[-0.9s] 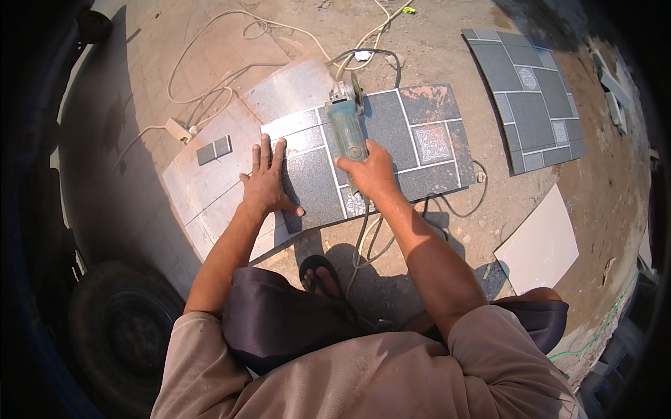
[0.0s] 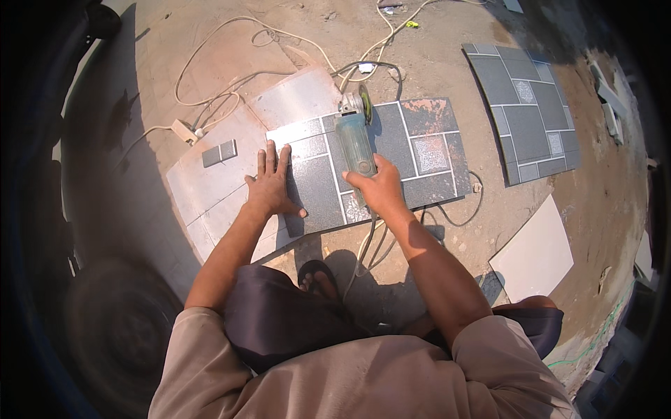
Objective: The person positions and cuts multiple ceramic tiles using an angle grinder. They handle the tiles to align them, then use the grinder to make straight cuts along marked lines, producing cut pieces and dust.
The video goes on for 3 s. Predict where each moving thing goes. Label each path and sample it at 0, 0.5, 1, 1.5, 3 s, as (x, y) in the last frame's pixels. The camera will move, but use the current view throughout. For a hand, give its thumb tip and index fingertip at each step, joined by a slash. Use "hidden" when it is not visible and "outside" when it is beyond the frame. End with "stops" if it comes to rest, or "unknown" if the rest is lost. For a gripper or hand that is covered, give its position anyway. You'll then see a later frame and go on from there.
angle grinder: (355, 138) (454, 149) (460, 153) (488, 153) (597, 208)
narrow gray tile strip: hidden (325, 124) (203, 292) (237, 307) hidden
left hand: (301, 213)/(287, 146) (289, 140)/(288, 132) (217, 306)/(220, 303) (254, 321)/(253, 327) (385, 90)/(363, 95)
right hand: (347, 175)/(356, 167) (441, 193)/(446, 184) (450, 172)/(454, 175) (467, 177)/(469, 176) (587, 229)/(582, 232)

